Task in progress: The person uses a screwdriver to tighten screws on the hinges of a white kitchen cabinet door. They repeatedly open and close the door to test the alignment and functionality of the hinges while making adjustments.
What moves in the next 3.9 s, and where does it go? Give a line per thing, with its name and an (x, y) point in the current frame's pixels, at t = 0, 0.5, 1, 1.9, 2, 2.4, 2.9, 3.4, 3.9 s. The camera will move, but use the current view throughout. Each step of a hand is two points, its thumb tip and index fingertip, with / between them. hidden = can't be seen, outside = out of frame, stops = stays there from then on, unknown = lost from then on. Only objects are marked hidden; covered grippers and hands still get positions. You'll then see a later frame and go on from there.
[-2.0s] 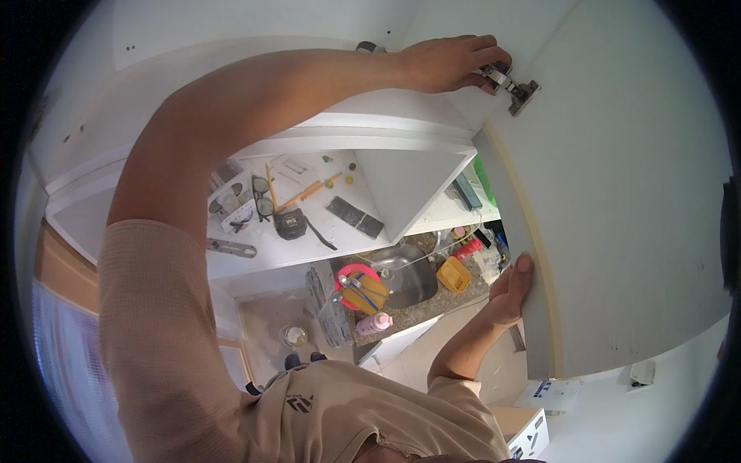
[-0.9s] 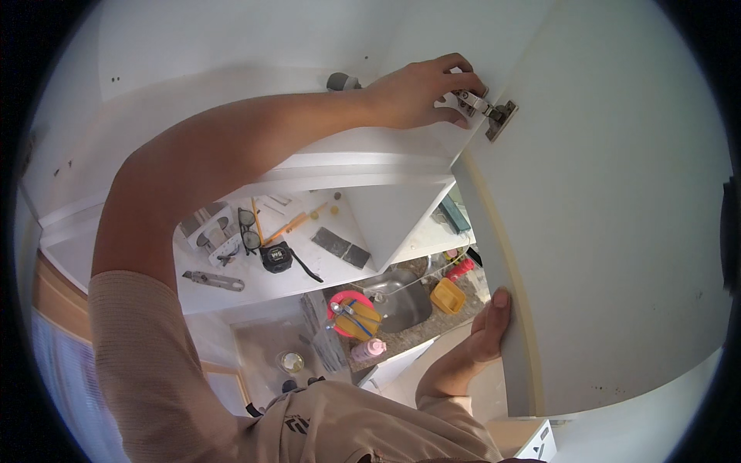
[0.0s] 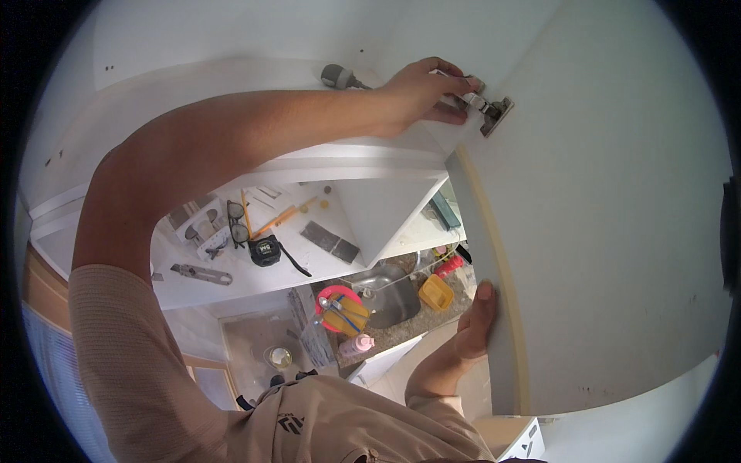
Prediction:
white cabinet door: (602, 220) (605, 204) (611, 204) (601, 205) (592, 209) (587, 217) (600, 205) (591, 212) (593, 220)
left hand: (472, 86)/(460, 84) (477, 80)/(459, 86) (471, 79)/(459, 84) (468, 82)/(462, 93) (471, 83)/(461, 94) (469, 78)/(465, 88) (461, 84)/(464, 93) (461, 78)/(463, 92) (459, 75)/(454, 97)
right hand: (477, 293)/(503, 272) (475, 289)/(489, 266) (489, 299)/(514, 284) (554, 365)/(586, 351) (553, 371)/(584, 356) (556, 374)/(582, 359) (528, 384)/(565, 369) (532, 387)/(563, 369) (536, 381)/(561, 364)

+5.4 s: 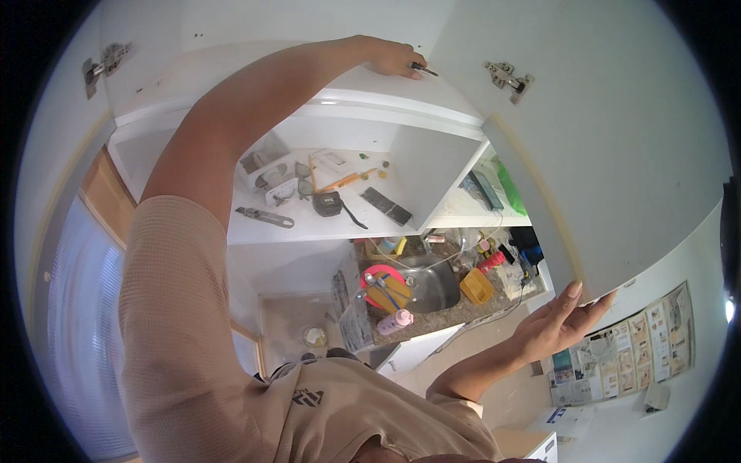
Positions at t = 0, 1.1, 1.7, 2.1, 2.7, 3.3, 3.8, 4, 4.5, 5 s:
white cabinet door: (614, 145) (610, 148) (588, 153) stops
black and grey screwdriver: (415, 66) (480, 43) (480, 51) (483, 55) (484, 48) (498, 58) (494, 63) (488, 57) (491, 64) (473, 58)
left hand: (415, 76)/(422, 66) (483, 54)/(485, 46) (484, 64)/(483, 54) (478, 65)/(484, 54) (489, 61)/(484, 51) (498, 57)/(487, 51) (492, 69)/(475, 60) (489, 72)/(484, 52) (486, 82)/(478, 55) (503, 53)/(485, 64)
right hand: (580, 284)/(613, 278) (590, 294)/(612, 285) (569, 256)/(569, 239) (480, 164)/(492, 151) (460, 145)/(491, 138) stops

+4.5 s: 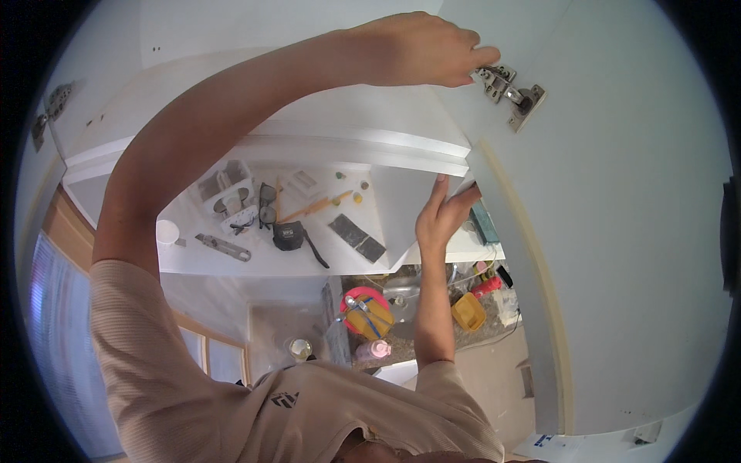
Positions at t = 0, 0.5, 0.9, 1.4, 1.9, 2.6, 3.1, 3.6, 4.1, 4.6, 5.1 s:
black and grey screwdriver: (480, 67) (453, 58) (473, 58) (454, 54) (477, 30) (486, 62) (465, 37) (491, 68) (461, 57) (480, 59) (483, 61)
left hand: (474, 92)/(466, 54) (498, 50)/(474, 66) (467, 86)/(463, 57) (478, 59)/(452, 65) (511, 65)/(469, 51) (495, 57)/(460, 51) (499, 40)/(470, 54) (487, 79)/(478, 55) (495, 46)/(469, 68) (490, 50)/(458, 49) (490, 47)/(452, 52)

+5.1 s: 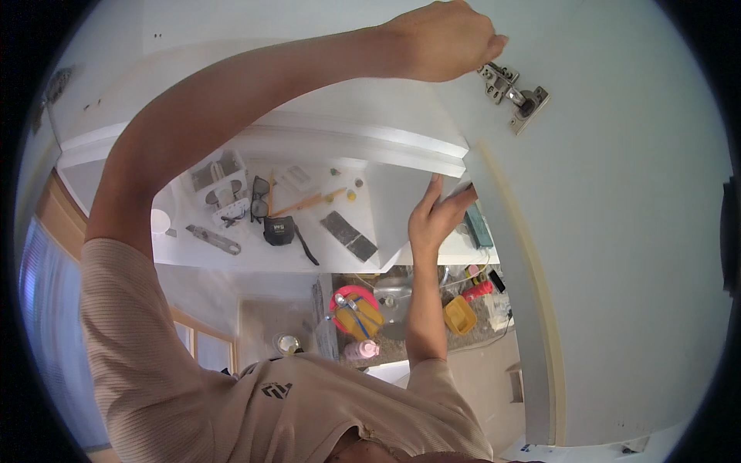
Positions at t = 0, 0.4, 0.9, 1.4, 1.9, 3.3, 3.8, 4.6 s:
black and grey screwdriver: (487, 64) (475, 55) (496, 70) (459, 58) (497, 70) (436, 81) (453, 57) (458, 76)
left hand: (496, 50)/(457, 53) (512, 61)/(483, 53) (487, 64)/(464, 56) (497, 29)/(482, 60) (513, 64)/(476, 58) (466, 84)/(455, 95) (471, 55)/(457, 78) (467, 101)/(454, 93)

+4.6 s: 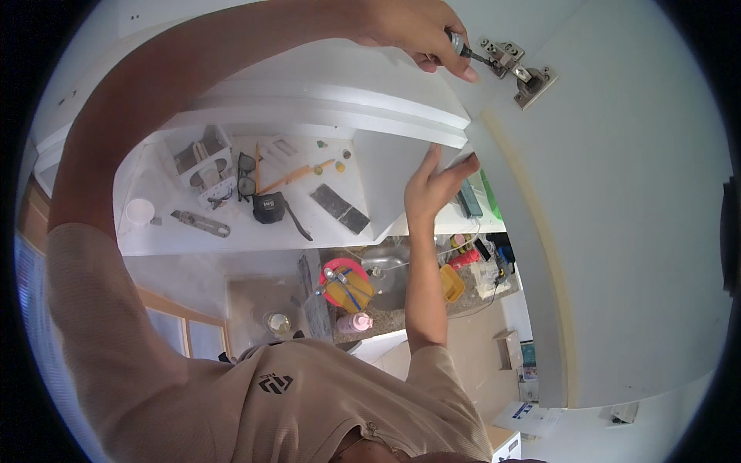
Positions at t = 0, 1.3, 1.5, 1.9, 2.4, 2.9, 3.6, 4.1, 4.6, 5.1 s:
white cabinet door: (619, 208) (619, 208) (619, 208) (619, 208) (619, 208) (619, 208) (623, 215) (565, 165) (363, 30) (366, 7)
black and grey screwdriver: (456, 45) (439, 27) (458, 46) (473, 52) (452, 54) (469, 49) (185, 289) (150, 317) (126, 311) (149, 302)
left hand: (467, 71)/(450, 61) (498, 17)/(458, 51) (492, 46)/(465, 69) (444, 65)/(456, 41) (465, 63)/(447, 72) (455, 56)/(452, 42) (211, 304)/(198, 282) (168, 314)/(161, 309) (138, 301)/(135, 299) (164, 295)/(159, 292)
right hand: (434, 147)/(475, 144) (425, 141)/(469, 137) (434, 148)/(480, 144) (432, 145)/(480, 140) (431, 144)/(477, 141) (438, 148)/(483, 147) (499, 334)/(549, 315) (389, 275)/(434, 265) (283, 169)/(259, 139) (220, 135)/(236, 86)

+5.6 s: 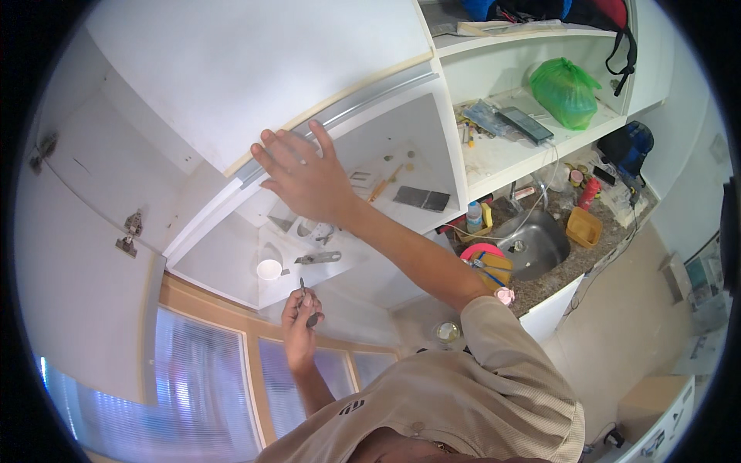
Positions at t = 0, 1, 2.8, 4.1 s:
white cabinet door: (87, 289) (87, 289) (167, 233) (166, 192)
black and grey screwdriver: (307, 307) (364, 276) (490, 275) (495, 281)
left hand: (308, 298)/(310, 294) (212, 364)/(197, 366) (241, 200)/(230, 211) (212, 170)/(177, 156)
right hand: (267, 187)/(257, 151) (364, 266)/(352, 243) (489, 265)/(485, 247) (492, 271)/(490, 259)

